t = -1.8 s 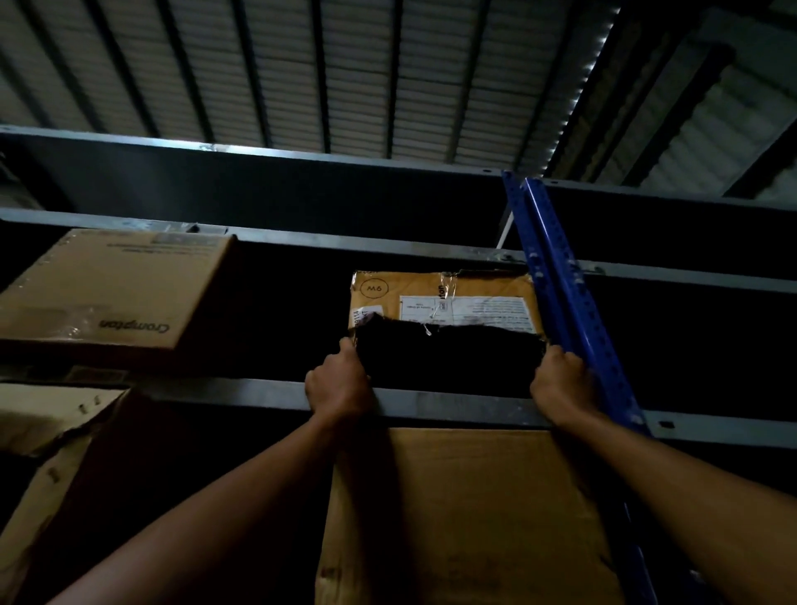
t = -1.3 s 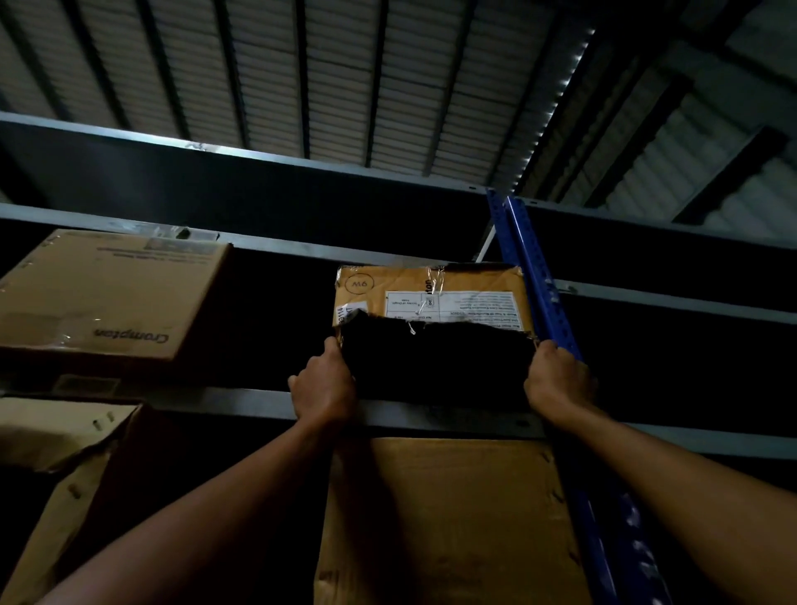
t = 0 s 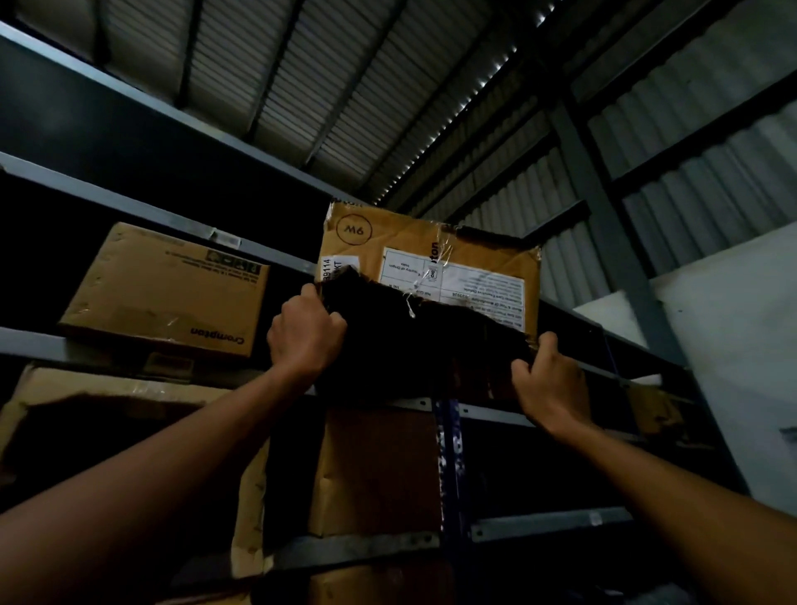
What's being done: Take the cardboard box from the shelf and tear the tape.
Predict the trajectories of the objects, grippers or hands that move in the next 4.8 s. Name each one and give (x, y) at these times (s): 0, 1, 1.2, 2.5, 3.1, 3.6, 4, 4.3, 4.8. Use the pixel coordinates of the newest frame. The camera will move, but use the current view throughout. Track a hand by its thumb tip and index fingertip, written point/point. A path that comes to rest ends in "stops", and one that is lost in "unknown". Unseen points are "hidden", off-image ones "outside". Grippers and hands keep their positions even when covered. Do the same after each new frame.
torn cardboard box with white label: (426, 306) (426, 449) outside hidden hidden hidden hidden hidden hidden
left hand: (330, 309)/(322, 306) (177, 447)/(212, 416) outside unknown
right hand: (520, 358)/(535, 353) outside unknown

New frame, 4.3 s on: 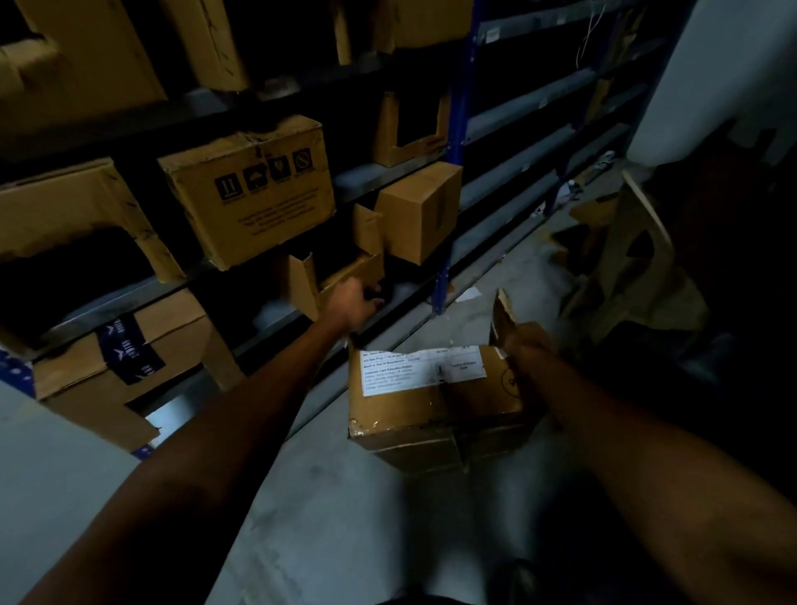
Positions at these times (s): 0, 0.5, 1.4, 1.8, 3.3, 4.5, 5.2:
torn cardboard box with white label: (442, 393) (477, 312) outside outside outside outside outside
left hand: (379, 303)/(375, 298) (423, 254)/(422, 279) outside outside unknown
right hand: (502, 299)/(509, 341) (570, 268)/(571, 277) outside outside outside outside outside

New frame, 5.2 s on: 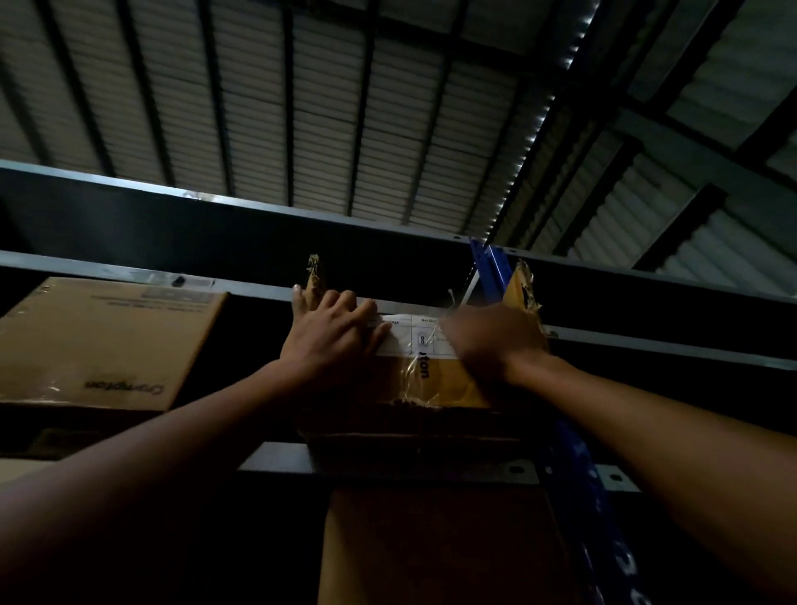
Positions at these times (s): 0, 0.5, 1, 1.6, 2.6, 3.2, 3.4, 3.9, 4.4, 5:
torn cardboard box with white label: (417, 368) (434, 386) (411, 392) (409, 403) (422, 401) (422, 405) (422, 403) (420, 400) (416, 402) (421, 407)
left hand: (386, 328)/(370, 313) (421, 352)/(402, 337) (396, 354)/(374, 341) (395, 379)/(377, 371) (410, 378)/(384, 362) (410, 388)/(384, 364) (409, 387)/(383, 359) (380, 374)/(348, 356) (381, 380)/(346, 354) (401, 412)/(384, 366)
right hand: (440, 311)/(459, 329) (465, 342)/(478, 356) (434, 350)/(453, 362) (429, 376)/(446, 391) (448, 372)/(463, 395) (446, 376)/(463, 399) (442, 369)/(464, 395) (445, 374)/(458, 392) (444, 382)/(452, 386) (443, 406)/(457, 369)

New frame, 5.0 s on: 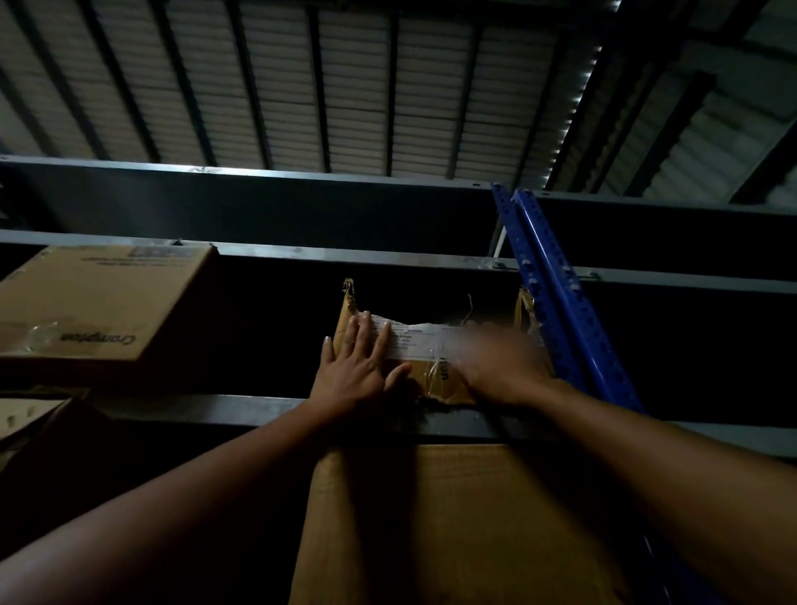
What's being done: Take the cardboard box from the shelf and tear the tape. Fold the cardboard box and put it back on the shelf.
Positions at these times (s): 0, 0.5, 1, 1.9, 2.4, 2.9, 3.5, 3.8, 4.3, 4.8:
torn cardboard box with white label: (432, 362) (423, 359) (393, 361) stops
Crompton ceiling fan cardboard box: (93, 303) (93, 303) (93, 303) (142, 311) (170, 313) (116, 277) outside outside outside hidden
left hand: (404, 364)/(385, 316) (385, 306)/(364, 281) (210, 236)/(216, 214) outside (10, 290)/(20, 319) outside outside outside outside unknown
right hand: (453, 356)/(471, 315) (445, 370)/(459, 348) (253, 240)/(267, 213) (108, 292)/(146, 243) (127, 294)/(169, 305) (23, 257)/(79, 267) outside outside unknown

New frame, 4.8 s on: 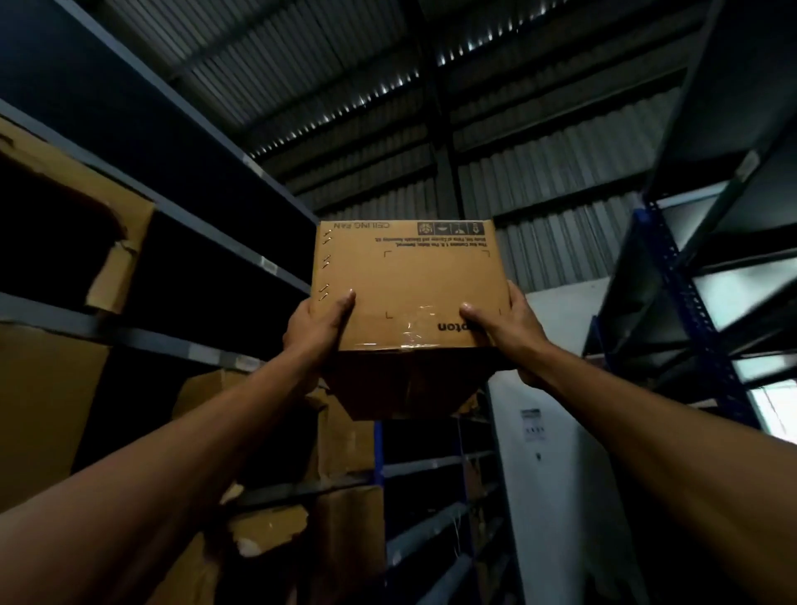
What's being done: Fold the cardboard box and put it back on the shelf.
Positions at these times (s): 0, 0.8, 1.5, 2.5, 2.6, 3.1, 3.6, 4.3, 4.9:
Crompton ceiling fan cardboard box: (411, 302) outside outside outside outside outside outside outside hidden
left hand: (352, 290)/(330, 300) outside outside outside outside outside outside outside outside
right hand: (458, 306)/(494, 279) outside outside outside outside outside outside outside outside

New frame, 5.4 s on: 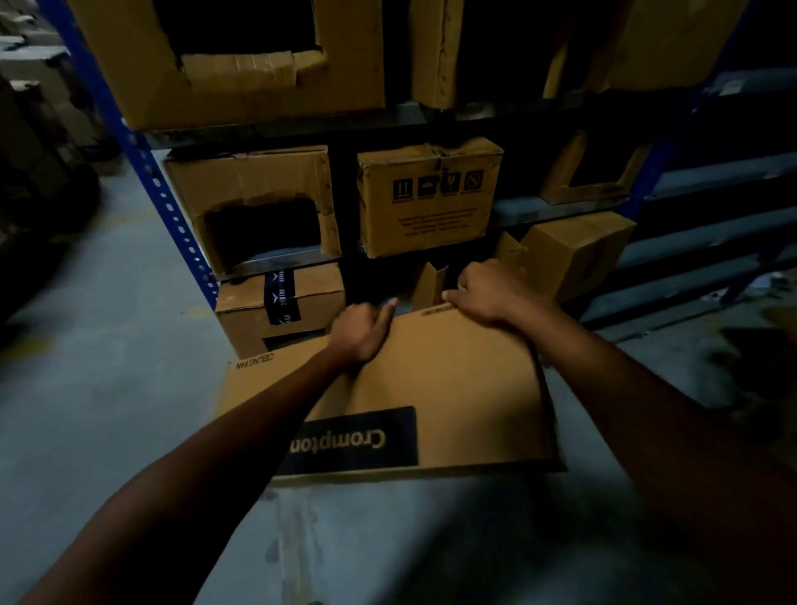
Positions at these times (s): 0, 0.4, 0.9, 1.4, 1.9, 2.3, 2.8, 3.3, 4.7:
Crompton ceiling fan cardboard box: (398, 399) (386, 394) (421, 414) (402, 414) (405, 416) (372, 446) (263, 503) (343, 482) hidden
left hand: (395, 297)/(373, 335) (354, 289)/(345, 323) (424, 353)/(378, 306) (360, 358)/(322, 336) (365, 358)/(322, 339) (325, 401)/(289, 385) (198, 458)/(149, 444) (286, 412)/(252, 380) unknown
right hand: (441, 291)/(466, 303) (403, 298)/(420, 312) (376, 296)/(376, 301) (376, 309)/(396, 270) (443, 361)/(460, 348) (406, 395)/(419, 378) (305, 435)/(327, 407) (404, 426)/(433, 399) unknown

